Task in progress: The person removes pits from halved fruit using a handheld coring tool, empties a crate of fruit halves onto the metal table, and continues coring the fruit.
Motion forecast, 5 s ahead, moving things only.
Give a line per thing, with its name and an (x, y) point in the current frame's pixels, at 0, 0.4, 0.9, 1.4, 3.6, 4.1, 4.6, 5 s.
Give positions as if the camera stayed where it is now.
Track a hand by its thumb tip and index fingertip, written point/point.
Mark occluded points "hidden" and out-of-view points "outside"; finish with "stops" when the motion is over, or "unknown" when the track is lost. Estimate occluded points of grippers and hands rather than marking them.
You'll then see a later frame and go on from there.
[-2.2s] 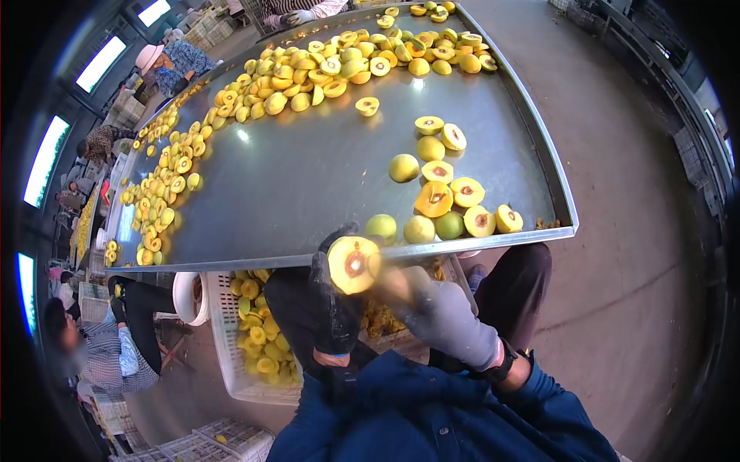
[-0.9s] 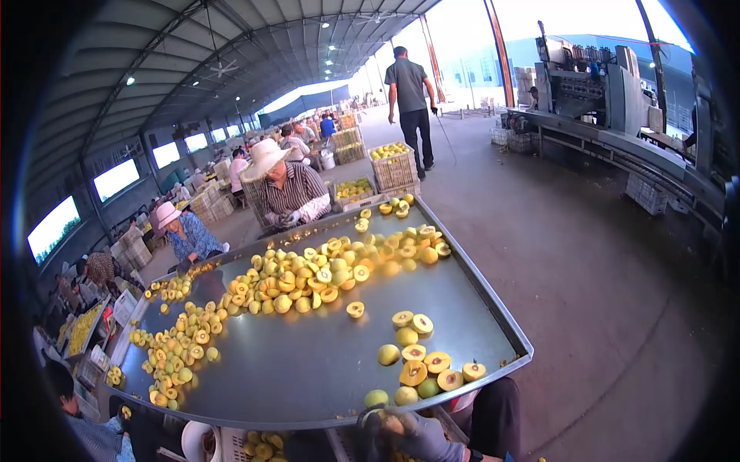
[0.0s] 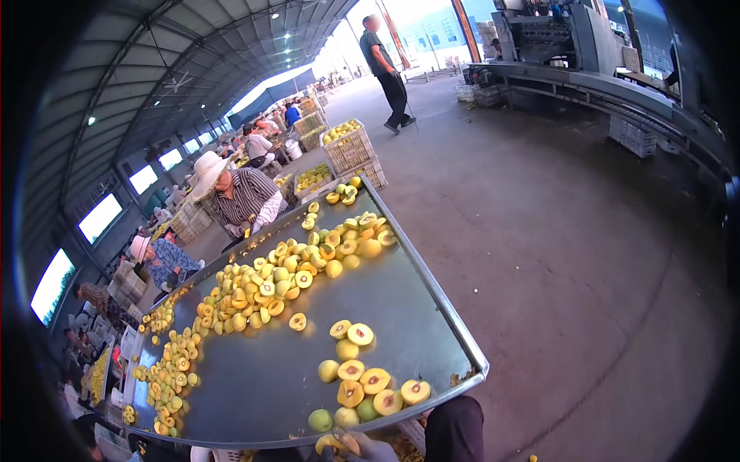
yellow peach half: (330, 446) (352, 425) hidden hidden hidden hidden hidden hidden
left hand: (337, 444)/(336, 431) (356, 427)/(359, 420) unknown
right hand: (347, 456)/(346, 435) (377, 440)/(374, 415) unknown

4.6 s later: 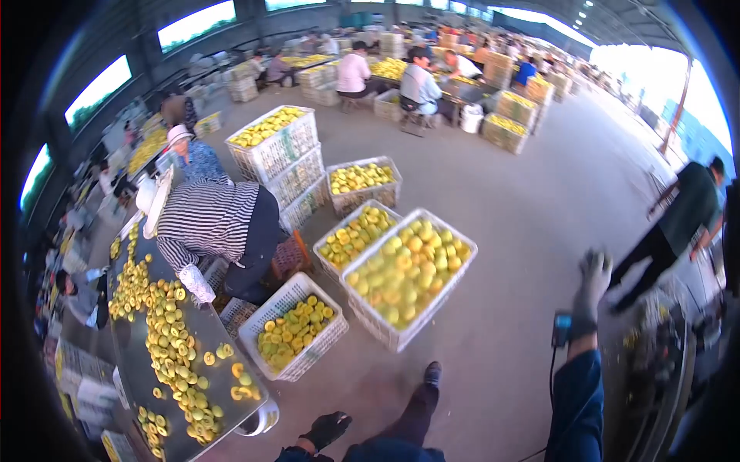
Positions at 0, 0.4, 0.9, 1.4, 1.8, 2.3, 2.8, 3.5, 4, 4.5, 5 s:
white plastic fruit crate: (363, 185) (363, 185) (363, 185) (367, 184) (383, 184) (428, 203) (470, 232) (476, 288) (438, 323) (371, 400) (315, 442)
left hand: (350, 420)/(350, 416) (435, 255)/(429, 258) (428, 218)/(413, 216) (426, 240)/(414, 243) (422, 227)/(410, 229) (414, 219)/(399, 213) (350, 301)/(343, 305) (315, 301)/(307, 297) (324, 289)/(322, 284) (286, 392)/(286, 389) (256, 408)/(259, 398)
right hand: (583, 264)/(582, 257) (524, 83)/(524, 76) (444, 158)/(441, 158) (395, 177)/(395, 178) (411, 196)/(412, 195) (455, 230)/(454, 230) (473, 276)/(473, 278) (470, 316)/(471, 317) (408, 356)/(408, 356) (311, 412)/(312, 410) (255, 448)/(256, 446)

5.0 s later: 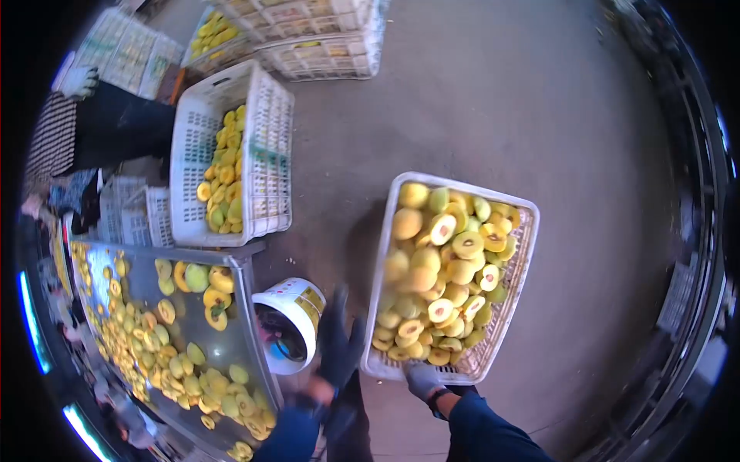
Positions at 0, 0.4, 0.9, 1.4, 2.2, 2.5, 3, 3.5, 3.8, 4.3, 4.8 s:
white plastic fruit crate: (449, 278) (425, 308) (418, 301) (418, 306) (396, 326) (369, 346) (389, 332) (389, 314) (389, 311) (396, 289) (383, 339)
left hand: (367, 317)/(350, 291) (428, 234)/(422, 216) (398, 286)/(390, 278) (343, 445)/(337, 433) outside outside (340, 451)/(332, 445) (364, 368)/(360, 363) (363, 371)/(361, 363) (348, 354)/(342, 344) (331, 401)/(322, 388)
right hand: (412, 374)/(408, 370) (412, 391)/(410, 387) (418, 393)/(418, 391) (419, 399)/(419, 395) (445, 406)/(452, 399) (422, 424)/(427, 416) (442, 415)/(444, 407) (441, 400)/(440, 394) (444, 396)/(441, 390) (424, 393)/(425, 391) (416, 436)/(418, 426)

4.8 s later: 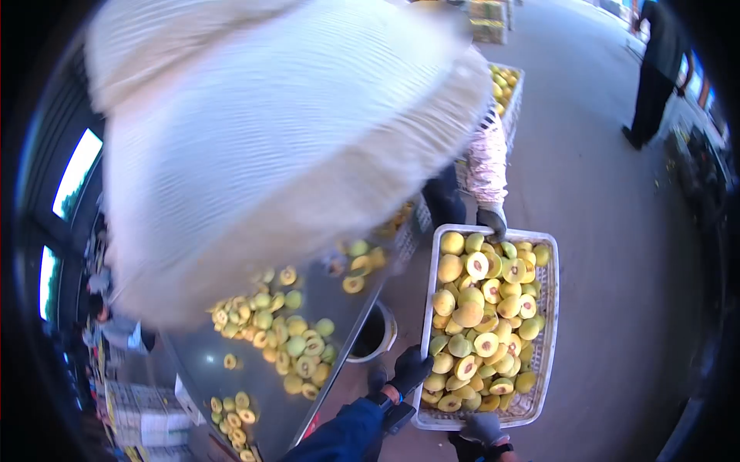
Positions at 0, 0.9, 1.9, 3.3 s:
white plastic fruit crate: (488, 327) (481, 445) (288, 367) (181, 292)
left hand: (433, 358)/(427, 351) (399, 414)/(388, 412) (255, 408)/(256, 404) (226, 378)/(198, 378)
right hand: (461, 429)/(465, 422) outside (348, 301)/(352, 273) (210, 335)/(197, 308)

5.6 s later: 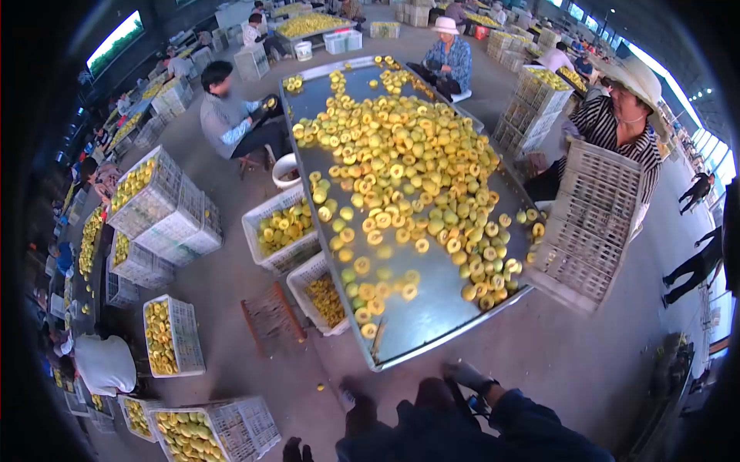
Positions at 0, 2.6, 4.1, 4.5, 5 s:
wooden-handled coring tool: hidden hidden (364, 322) (381, 321) (383, 321)
left hand: (306, 445)/(298, 438) (273, 216)/(278, 215) (317, 228)/(322, 221) (381, 188)/(384, 179) (388, 237)/(398, 229)
right hand: (450, 373)/(447, 372) (325, 330)/(326, 337) (352, 339)/(357, 335) (374, 329)/(382, 326) (377, 328)/(383, 328)

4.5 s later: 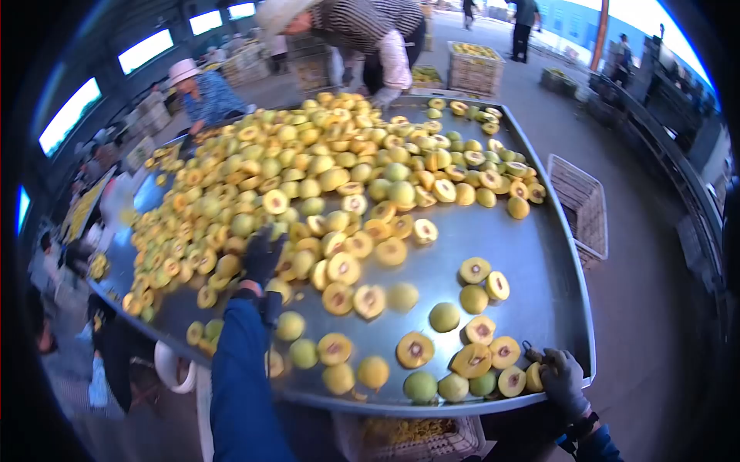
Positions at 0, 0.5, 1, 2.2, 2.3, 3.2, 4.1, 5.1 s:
wooden-handled coring tool: (536, 355) (535, 352) hidden (427, 403) (428, 418) (473, 449) outside outside
yellow peach half: hidden hidden hidden (388, 412) (397, 426) outside outside outside
left hand: (283, 240)/(272, 227) (390, 277)/(385, 253) (435, 356)/(432, 326) (390, 417)/(382, 399) (397, 433)/(390, 412) outside/(451, 441) outside outside
right hand: (545, 368)/(549, 353) (544, 365)/(548, 354) (535, 347)/(546, 349) (412, 423)/(421, 403) (412, 434)/(421, 407) (457, 453)/(461, 438) outside outside

